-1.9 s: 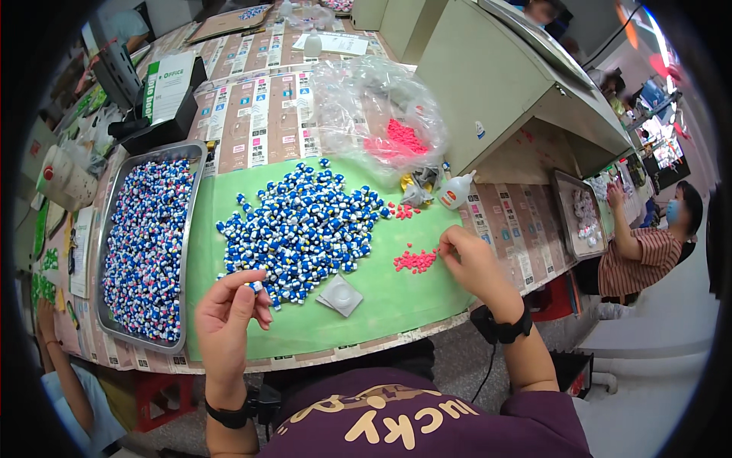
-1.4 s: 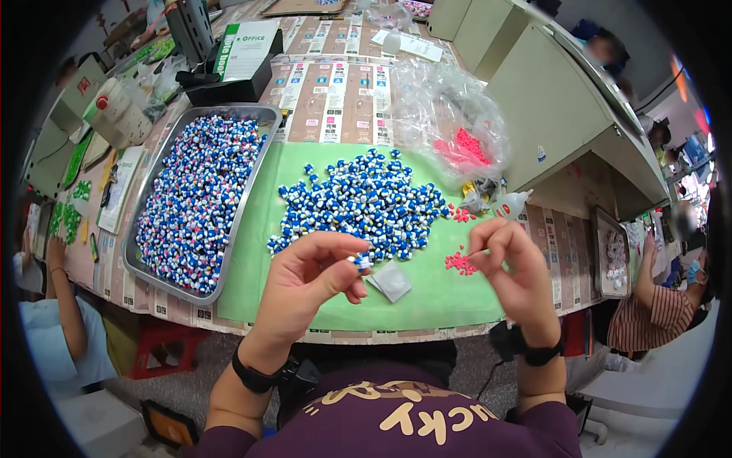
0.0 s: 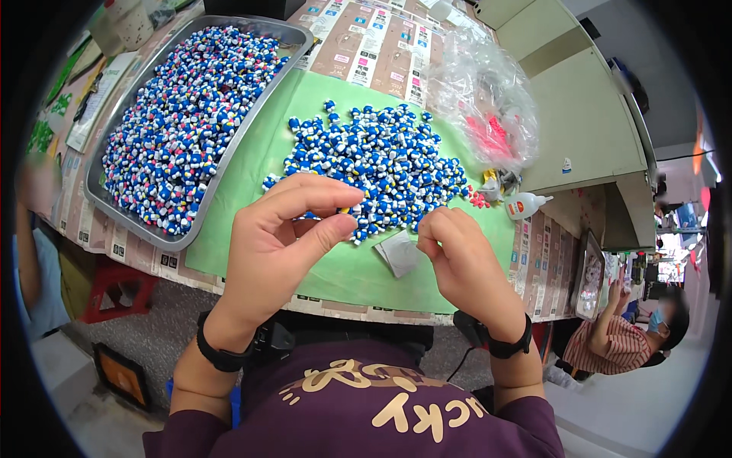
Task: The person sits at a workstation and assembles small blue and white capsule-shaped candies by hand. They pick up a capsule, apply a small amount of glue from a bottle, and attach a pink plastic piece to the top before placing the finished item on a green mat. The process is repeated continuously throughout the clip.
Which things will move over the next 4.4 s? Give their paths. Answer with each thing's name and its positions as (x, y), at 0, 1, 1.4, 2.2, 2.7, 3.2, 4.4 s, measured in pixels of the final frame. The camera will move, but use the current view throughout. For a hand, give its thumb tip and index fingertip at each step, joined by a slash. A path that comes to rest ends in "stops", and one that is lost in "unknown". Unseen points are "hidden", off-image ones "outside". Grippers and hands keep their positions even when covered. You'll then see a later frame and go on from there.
blue and white capsule: (355, 211) (420, 237) (406, 250) hidden hidden hidden hidden
blue and white capsule: hidden hidden hidden hidden hidden (383, 271) (359, 230)
tiny pink plastic piece: hidden (432, 247) (409, 258) hidden hidden hidden hidden
left hand: (348, 221)/(359, 193) (410, 257)/(409, 225) (397, 267)/(399, 251) (264, 208)/(263, 190) (325, 248)/(328, 235) (379, 260)/(387, 257) (354, 235)/(365, 217)
right hand: (440, 249)/(433, 248) (435, 250)/(463, 266) (410, 255)/(446, 244) (460, 255)/(465, 252) (459, 262)/(461, 258) (441, 281)/(465, 285) (437, 262)/(436, 260)

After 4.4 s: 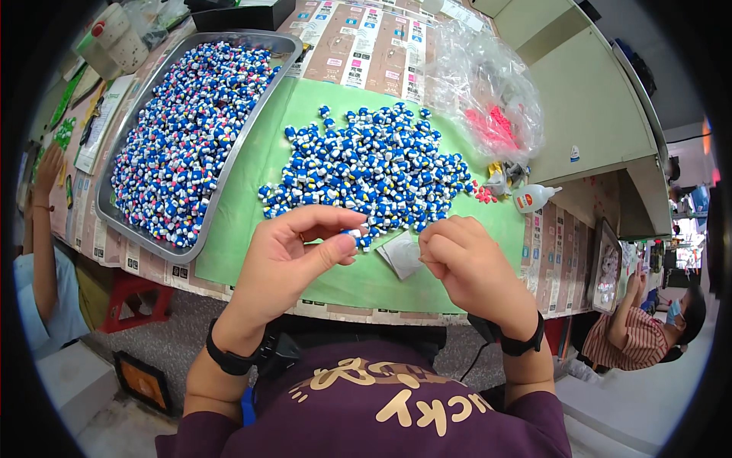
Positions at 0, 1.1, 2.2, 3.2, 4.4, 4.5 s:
small white glue bottle: (532, 198) (532, 198) (532, 198) (463, 264) (468, 240) (469, 240)
blue and white capsule: (356, 235) (375, 232) (236, 194) hidden hidden hidden
left hand: (350, 240)/(361, 222) (370, 251)/(373, 221) (234, 207)/(223, 196) (259, 213)/(270, 192) stops
right hand: (441, 262)/(439, 261) (432, 256)/(451, 262) (552, 215)/(570, 212) (470, 275)/(466, 246) (480, 247)/(462, 226) (479, 247)/(463, 227)

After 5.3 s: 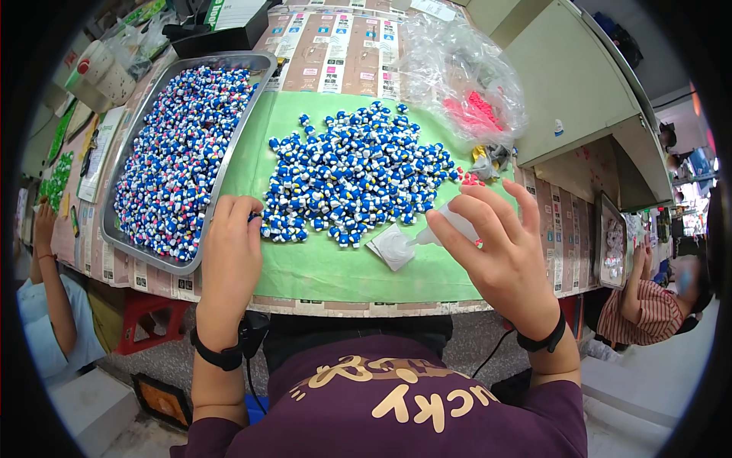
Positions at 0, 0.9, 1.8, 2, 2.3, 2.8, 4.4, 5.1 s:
small white glue bottle: (451, 227) (460, 226) (525, 175) stops
blue and white capsule: hidden (253, 220) (250, 207) (279, 206) (320, 205) (368, 224) (333, 226) (369, 222)
left hand: (255, 220)/(255, 208) (250, 227)/(254, 200) (254, 216)/(261, 193) (282, 215)/(291, 189) (323, 224)/(317, 183) (363, 235)/(372, 216) (330, 239)/(335, 212) (362, 240)/(361, 213)
right hand: (460, 239)/(447, 220) (470, 239)/(455, 211) (518, 186)/(535, 173) (496, 213)/(505, 199) (472, 213)/(476, 210) (460, 226)/(466, 221) (425, 232)/(417, 233) (408, 236)/(436, 242)

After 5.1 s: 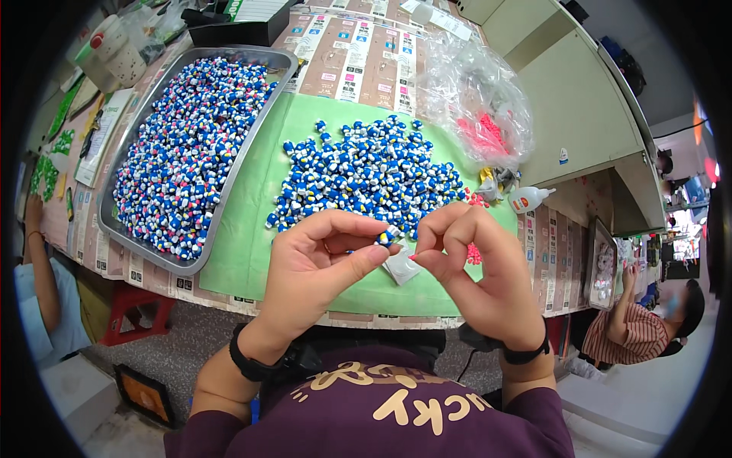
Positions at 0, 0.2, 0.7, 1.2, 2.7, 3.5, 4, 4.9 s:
blue and white capsule: (387, 237) (396, 241) (394, 263) hidden hidden hidden hidden hidden
blue and white capsule: hidden hidden hidden hidden hidden (338, 239) (360, 247) (393, 260)
tiny pink plastic piece: (412, 258) (407, 250) (397, 271) hidden hidden hidden hidden hidden
tiny pink plastic piece: hidden hidden hidden hidden (421, 275) (417, 265) (415, 260) (398, 265)
left hand: (379, 254)/(379, 228) (389, 260)/(386, 231) (376, 267)/(377, 259) (168, 208)/(162, 196) (413, 276)/(416, 277) (341, 250)/(352, 220) (354, 257)/(365, 236) (387, 276)/(393, 252)
right hand: (424, 254)/(452, 261) (418, 251)/(451, 263) (416, 255)/(449, 247) (478, 233)/(480, 229) (427, 279)/(449, 282) (428, 254)/(431, 251) (429, 256)/(441, 254) (403, 267)/(444, 264)

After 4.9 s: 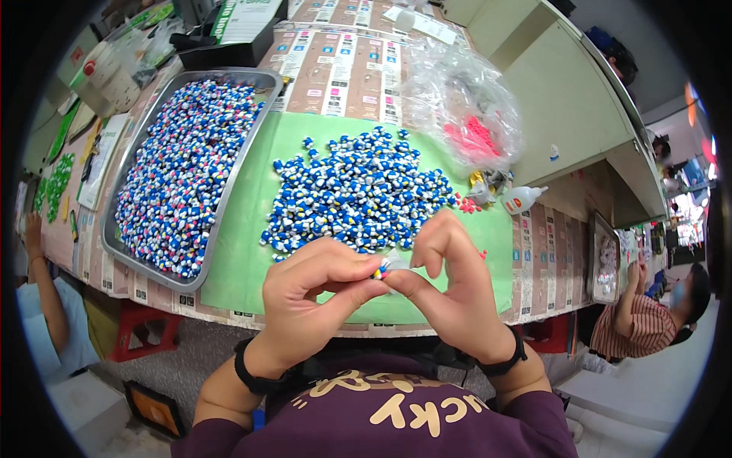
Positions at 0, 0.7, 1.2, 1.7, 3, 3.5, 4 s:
blue and white capsule: hidden hidden hidden hidden (336, 246) (377, 249) (383, 252)
tiny pink plastic piece: hidden hidden hidden (402, 271) hidden (386, 255) (385, 259)
left hand: (375, 287)/(378, 264) (200, 239)/(193, 225) (278, 271)/(283, 256) (387, 275)/(396, 267) (336, 258)/(339, 231) (371, 270)/(365, 241) (376, 270)/(376, 256)
right hand: (390, 277)/(429, 273) (459, 244)/(458, 244) (466, 234)/(464, 231) (409, 273)/(431, 278) (421, 260)/(413, 263) (398, 255)/(427, 259) (393, 262)/(414, 262)

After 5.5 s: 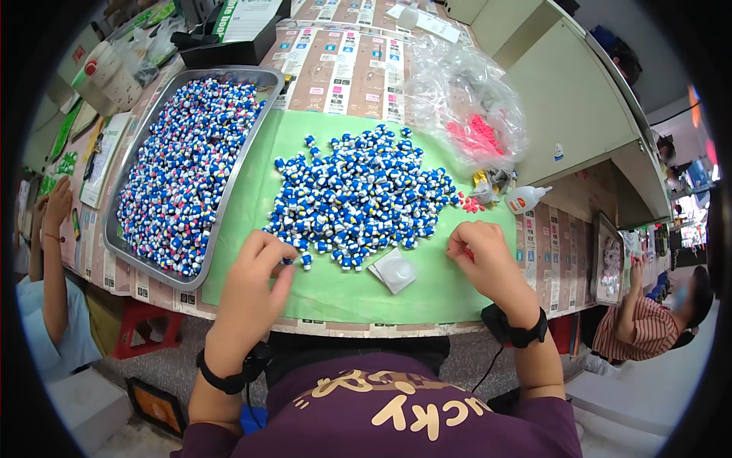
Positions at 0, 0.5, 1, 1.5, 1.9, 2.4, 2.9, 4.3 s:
blue and white capsule: (287, 260) (300, 256) (314, 251) (331, 245) (364, 247) (387, 257) (235, 229) hidden
tiny pink plastic piece: hidden (399, 285) (406, 293) (404, 279) (402, 268) (390, 264) hidden hidden
left hand: (289, 269)/(293, 258) (389, 293)/(395, 282) (392, 300)/(403, 294) (333, 257)/(345, 238) (357, 265)/(357, 237) (382, 279)/(379, 258) (237, 239)/(228, 235) (302, 260)/(296, 254)
right hand: (459, 253)/(458, 249) (416, 290)/(423, 297) (415, 287)/(446, 283) (422, 260)/(423, 261) (413, 266)/(437, 263) (394, 268)/(434, 274) (476, 235)/(486, 231) (461, 237)/(463, 235)

